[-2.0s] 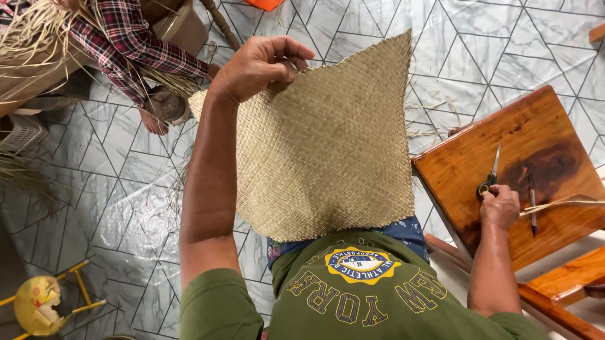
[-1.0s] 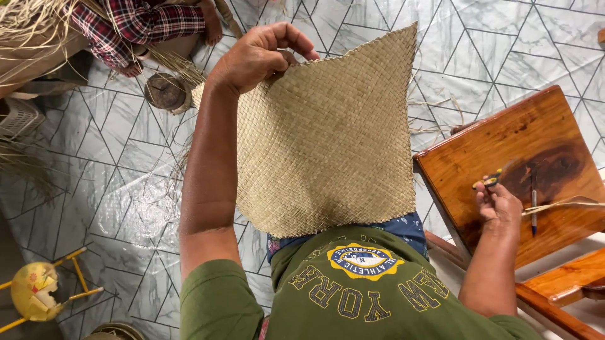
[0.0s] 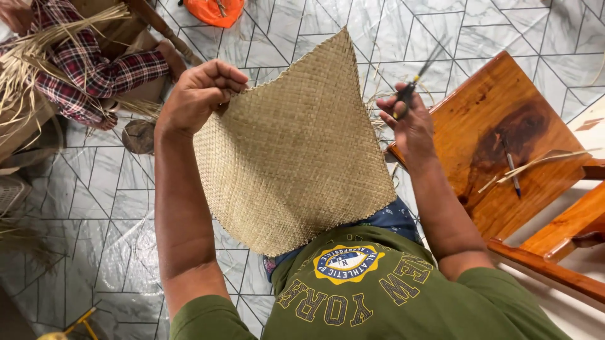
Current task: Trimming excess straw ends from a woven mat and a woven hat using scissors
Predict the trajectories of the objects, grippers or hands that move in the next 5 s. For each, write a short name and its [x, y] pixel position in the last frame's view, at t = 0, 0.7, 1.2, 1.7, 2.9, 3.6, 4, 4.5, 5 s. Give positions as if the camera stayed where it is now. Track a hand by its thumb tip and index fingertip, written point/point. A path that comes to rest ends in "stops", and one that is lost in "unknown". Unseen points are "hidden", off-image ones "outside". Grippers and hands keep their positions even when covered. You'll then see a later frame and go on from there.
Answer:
flat woven straw mat: [295, 153] [280, 154] [279, 154] [280, 153] [289, 149] [300, 151] [292, 157] [284, 164] [280, 167]
black and yellow scissors: [412, 87] [389, 75] [390, 74] [395, 74] [402, 76] [397, 82] [389, 91] [369, 106] [365, 107]
left hand: [223, 98]/[240, 79] [192, 118]/[202, 99] [193, 118]/[201, 95] [195, 115]/[201, 100] [195, 120]/[200, 100] [208, 134]/[214, 111] [231, 114]/[218, 76] [293, 95]/[272, 71] [270, 82]/[267, 76]
right hand: [397, 107]/[399, 89] [373, 103]/[378, 81] [375, 102]/[380, 80] [378, 103]/[384, 82] [384, 107]/[390, 84] [371, 114]/[388, 86] [364, 130]/[376, 98] [354, 141]/[360, 113] [349, 141]/[355, 112]

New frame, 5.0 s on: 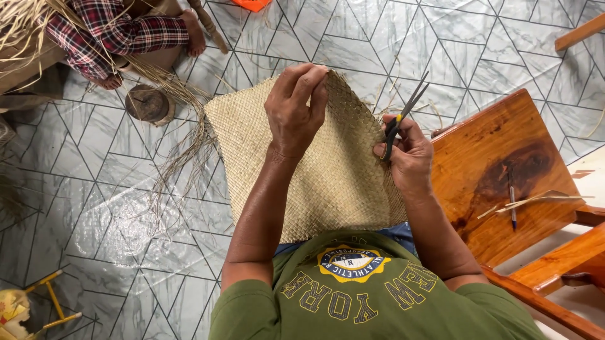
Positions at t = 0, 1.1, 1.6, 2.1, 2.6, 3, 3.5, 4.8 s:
flat woven straw mat: [310, 161] [312, 164] [312, 166] [312, 165] [311, 166] [309, 165] [310, 164] [297, 170]
black and yellow scissors: [400, 118] [363, 152] [340, 134] [341, 129] [343, 129] [344, 128] [344, 127] [367, 151]
left hand: [323, 76]/[324, 69] [330, 90]/[330, 93] [324, 89]/[324, 92] [327, 89]/[328, 91] [327, 94]/[326, 97] [329, 94]/[329, 98] [330, 101]/[325, 104] [291, 127]/[280, 110]
right hand: [378, 148]/[390, 121] [358, 176]/[357, 148] [350, 161]/[335, 142] [348, 155]/[336, 139] [354, 151]/[341, 140] [357, 151]/[342, 140] [358, 146]/[342, 135] [368, 173]/[358, 158]

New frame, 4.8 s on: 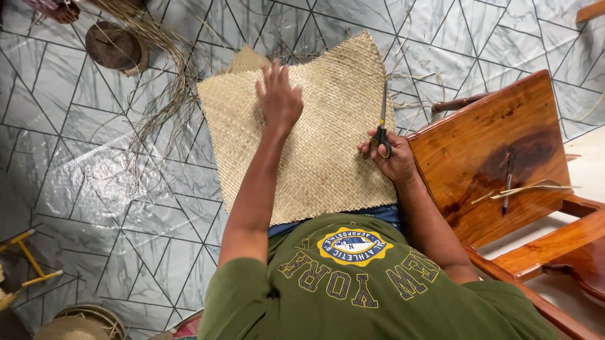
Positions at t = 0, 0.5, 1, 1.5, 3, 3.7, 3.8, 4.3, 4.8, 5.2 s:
flat woven straw mat: [302, 140] [316, 133] [315, 116] [292, 111] [364, 128] [356, 126] [349, 122] [231, 95] [214, 101] [222, 91]
black and yellow scissors: [382, 123] [373, 143] [432, 35] [338, 23] [362, 101] [377, 103] [399, 116] [472, 149] [464, 155] [464, 154]
left hand: [298, 91]/[286, 70] [318, 61]/[323, 48] [302, 62]/[323, 19] [282, 49]/[278, 11] [356, 94]/[342, 59] [339, 92]/[331, 62] [323, 88]/[319, 58] [142, 22]/outside [126, 27]/outside [121, 34]/[128, 2]
right hand: [381, 147]/[371, 130] [375, 164]/[369, 143] [397, 80]/[437, 21] [333, 57]/outside [390, 133]/[399, 96] [388, 138]/[398, 110] [401, 138]/[418, 109] [469, 165]/[484, 162] [466, 175]/[476, 165] [451, 159]/[471, 141]

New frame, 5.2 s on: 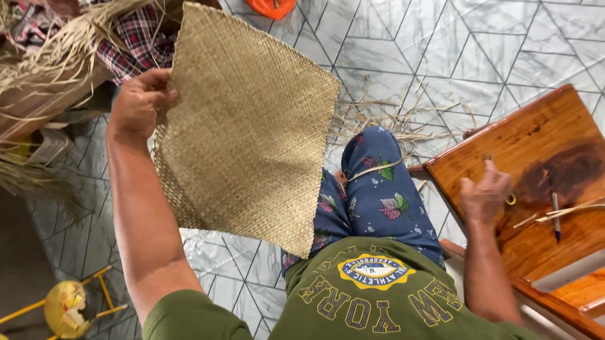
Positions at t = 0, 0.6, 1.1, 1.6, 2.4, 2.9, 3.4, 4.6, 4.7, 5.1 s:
flat woven straw mat: [244, 132] [246, 113] [244, 118] [333, 174] [319, 164] [321, 154] [316, 151] [319, 181] [317, 178] [329, 181]
left hand: [169, 96]/[174, 74] [143, 96]/[134, 80] [106, 103]/[90, 96] [238, 195]/[234, 167] [243, 207]/[253, 201] [249, 195]/[254, 206] [250, 191]/[254, 203] [297, 192]/[286, 158] [299, 189]/[295, 160] [313, 175]/[302, 157]
right hand: [469, 181]/[487, 161] [316, 178]/[323, 173] [336, 133]/[333, 124] [391, 163]/[395, 156] [398, 179]/[394, 169] [398, 174]/[399, 175] [395, 169]/[394, 171] [351, 175]/[359, 160] [347, 170]/[355, 150] [357, 169]/[368, 146]

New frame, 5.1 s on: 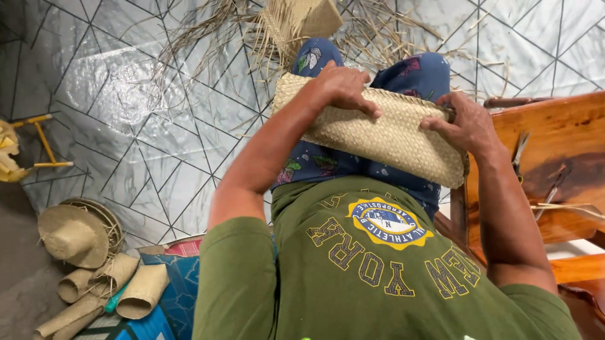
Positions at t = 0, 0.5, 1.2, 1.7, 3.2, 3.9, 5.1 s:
flat woven straw mat: [373, 127] [248, 83] [109, 241] hidden [81, 220] stops
unfinished woven straw hat with loose ends: [301, 21] [301, 21] [301, 21] [301, 21] [301, 21] [295, 33] outside
left hand: [378, 117]/[362, 90] [212, 161]/[213, 150] [140, 247]/[132, 261] [1, 280]/outside [310, 89]/[291, 64] [306, 79]/[290, 57] [265, 38]/[237, 9]
right hand: [422, 126]/[439, 104] [422, 62]/[423, 52] [397, 85]/[392, 72] [404, 90]/[403, 79] [319, 45]/[326, 45] [333, 58]/[343, 55] [378, 40]/[369, 49]

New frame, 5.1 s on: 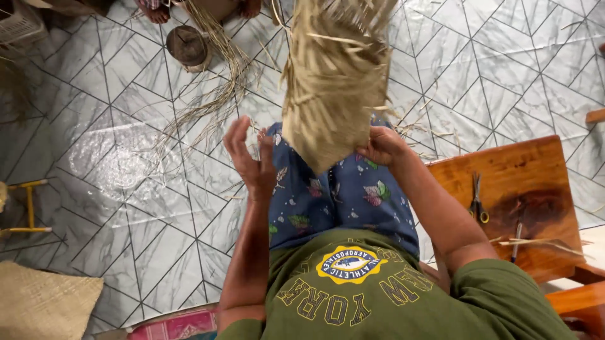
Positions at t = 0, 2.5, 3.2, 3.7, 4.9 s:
unfinished woven straw hat with loose ends: [333, 90] [303, 154] [300, 138] [299, 128] [317, 123]
left hand: [270, 136]/[249, 118] [289, 156]/[287, 157] [249, 162]/[233, 151] [249, 166]/[245, 163] [290, 158]/[287, 160]
right hand: [362, 127]/[355, 133] [539, 161]/[531, 160] [332, 172]/[338, 145] [330, 165]/[339, 143] [329, 165]/[339, 143]

